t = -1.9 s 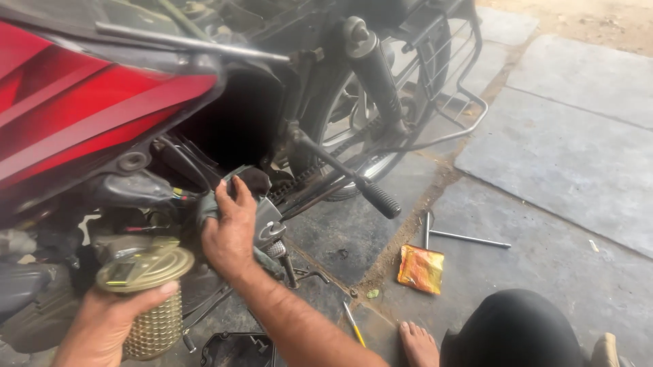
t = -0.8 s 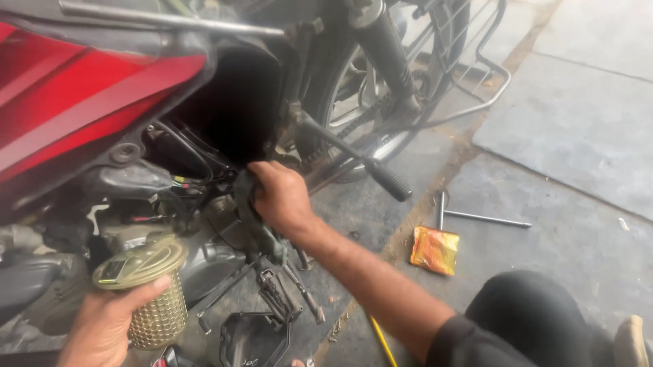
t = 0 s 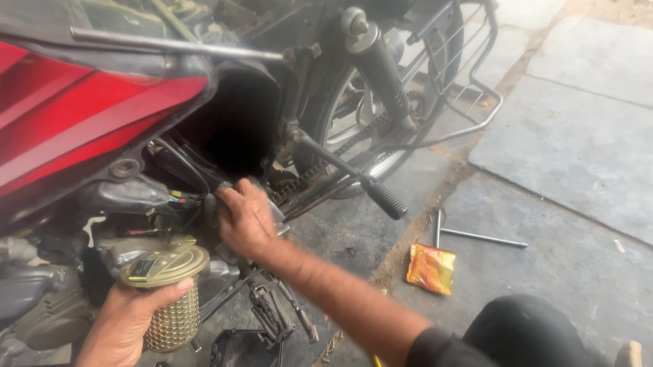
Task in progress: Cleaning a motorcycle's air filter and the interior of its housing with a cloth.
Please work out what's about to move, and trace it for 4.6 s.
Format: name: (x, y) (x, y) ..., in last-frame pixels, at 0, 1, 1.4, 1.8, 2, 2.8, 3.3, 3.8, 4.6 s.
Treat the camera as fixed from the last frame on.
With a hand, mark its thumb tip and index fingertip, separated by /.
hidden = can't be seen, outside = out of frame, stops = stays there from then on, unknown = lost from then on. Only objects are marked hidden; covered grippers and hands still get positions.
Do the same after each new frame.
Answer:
gold mesh cylindrical air filter: (168, 294) (165, 299) (165, 299) (160, 299) (158, 303) (169, 308) (138, 298) (141, 294) (146, 287)
grey-green cloth: (216, 206) (224, 183) (237, 214) (243, 219) (219, 200) (224, 214) (264, 191) (268, 151) (282, 174)
left hand: (186, 284)/(181, 254) (187, 287)/(183, 258) (187, 290)/(183, 261) (182, 291)/(179, 260) (183, 292)/(178, 263) (185, 305)/(187, 279) (139, 315)/(138, 293) unknown
right hand: (225, 209)/(212, 191) (224, 188)/(219, 167) (226, 176)/(228, 163) (257, 190)/(256, 174) (227, 192)/(223, 175) (242, 212)/(229, 187) (278, 189)/(279, 180) (205, 123)/(200, 102) (219, 156)/(221, 159)

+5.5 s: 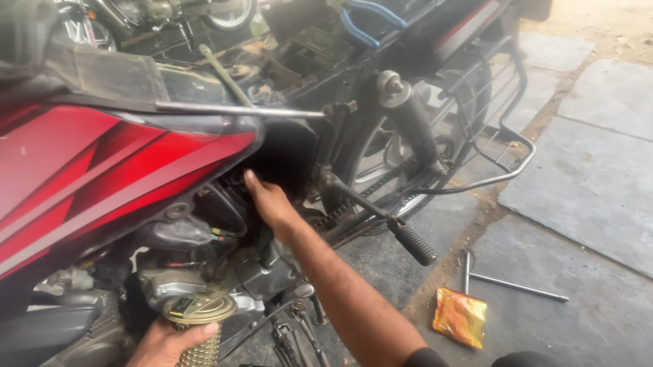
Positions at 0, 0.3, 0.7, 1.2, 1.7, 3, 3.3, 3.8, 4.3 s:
gold mesh cylindrical air filter: (199, 324) (195, 334) (190, 340) (202, 326) (198, 334) (185, 342) (194, 333) (198, 327) (193, 322)
grey-green cloth: (293, 239) (286, 248) (283, 245) (284, 242) (284, 240) (312, 241) (355, 249) (305, 339) (352, 271)
right hand: (248, 174)/(250, 184) (232, 175)/(240, 182) (231, 183)/(239, 192) (243, 176)/(254, 170) (238, 185)/(243, 184) (306, 209)/(291, 218) (361, 214)/(346, 214) (322, 328)/(320, 325) (334, 251)/(335, 253)

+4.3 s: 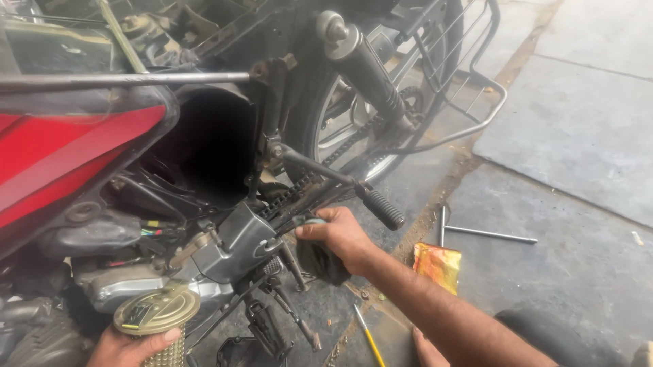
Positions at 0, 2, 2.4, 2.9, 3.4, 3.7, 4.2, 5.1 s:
gold mesh cylindrical air filter: (158, 326) (161, 318) (156, 317) (161, 327) (166, 336) (171, 340) (163, 339) (163, 330)
grey-green cloth: (320, 257) (187, 171) (175, 174) (198, 198) (159, 203) (165, 201) (161, 180) (175, 190)
right hand: (298, 238)/(300, 240) (204, 186)/(192, 175) (196, 185)/(186, 181) (205, 186)/(180, 184) (173, 199)/(165, 186) (173, 194)/(162, 176) (179, 190)/(145, 161) (181, 207)/(167, 182)

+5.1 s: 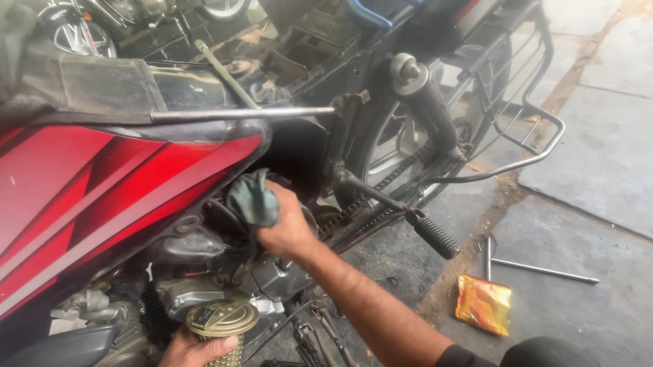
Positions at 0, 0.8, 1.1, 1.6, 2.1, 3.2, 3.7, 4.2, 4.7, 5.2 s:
gold mesh cylindrical air filter: (221, 329) (214, 331) (214, 330) (216, 341) (219, 334) (217, 350) stops
grey-green cloth: (253, 200) (273, 210) (277, 217) (265, 207) (296, 204) (298, 178) (303, 151) (306, 181) (280, 202) (312, 190)
left hand: (232, 338)/(235, 309) (218, 339)/(225, 310) (222, 336)/(224, 308) (227, 338)/(229, 306) (231, 335)/(234, 307) (242, 340)/(243, 312) (241, 334)/(244, 308) (245, 339)/(245, 309) (245, 341)/(243, 308) (247, 345)/(244, 310)
right hand: (257, 215)/(248, 192) (292, 229)/(287, 218) (301, 222)/(286, 205) (272, 216)/(255, 201) (312, 192)/(313, 176) (297, 207)/(308, 192) (305, 159)/(299, 134) (327, 157)/(323, 133) (284, 188)/(286, 187) (316, 175)/(316, 150)

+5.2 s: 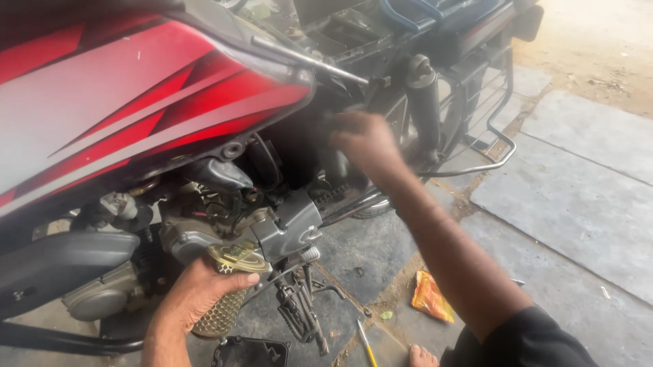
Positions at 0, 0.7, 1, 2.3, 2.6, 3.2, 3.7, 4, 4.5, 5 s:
gold mesh cylindrical air filter: (227, 287) (232, 284) (228, 284) (229, 286) (228, 280) (234, 273) (234, 273) (231, 282) (232, 283) (238, 285)
grey-green cloth: (332, 153) (285, 175) (291, 170) (318, 128) (307, 110) (310, 102) (301, 125) (351, 141) (377, 311) (354, 295)
right hand: (339, 139)/(340, 120) (298, 179)/(299, 180) (312, 189)/(292, 193) (331, 114)/(330, 108) (325, 105)/(327, 93) (324, 118)/(320, 85) (318, 109)/(320, 98) (376, 119)/(368, 116) (386, 303)/(390, 300) (373, 295)/(378, 301)

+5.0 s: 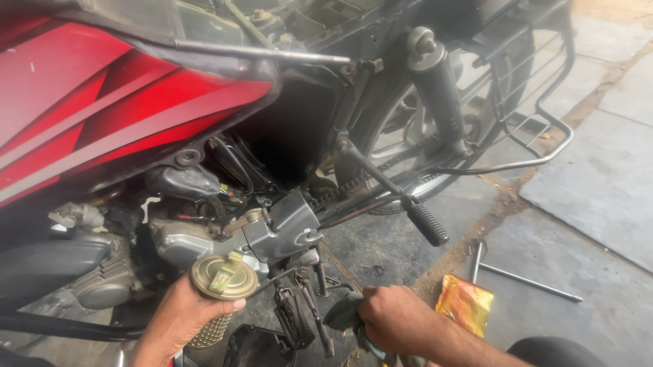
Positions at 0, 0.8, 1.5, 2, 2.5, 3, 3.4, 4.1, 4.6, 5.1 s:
gold mesh cylindrical air filter: (217, 299) (211, 294) (213, 293) (217, 285) (265, 277) (309, 296) (310, 276) (340, 289) (277, 255) (291, 260)
grey-green cloth: (349, 316) (312, 191) (290, 175) (431, 308) (316, 278) (359, 335) (341, 242) (336, 218) (363, 257) (336, 296)
left hand: (245, 301)/(231, 269) (238, 289)/(236, 264) (239, 288)/(238, 262) (233, 307)/(226, 257) (301, 311)/(278, 241) (339, 308)/(300, 260) (339, 287)/(296, 243) (354, 320)/(319, 242) (306, 286)/(273, 246) (319, 275)/(254, 237)
right hand: (370, 319)/(377, 325) (323, 177)/(315, 142) (315, 204)/(305, 209) (411, 275)/(393, 276) (336, 247)/(324, 237) (339, 234)/(334, 231) (336, 234)/(336, 227) (345, 222)/(330, 215) (384, 200)/(374, 186) (341, 279)/(324, 244)

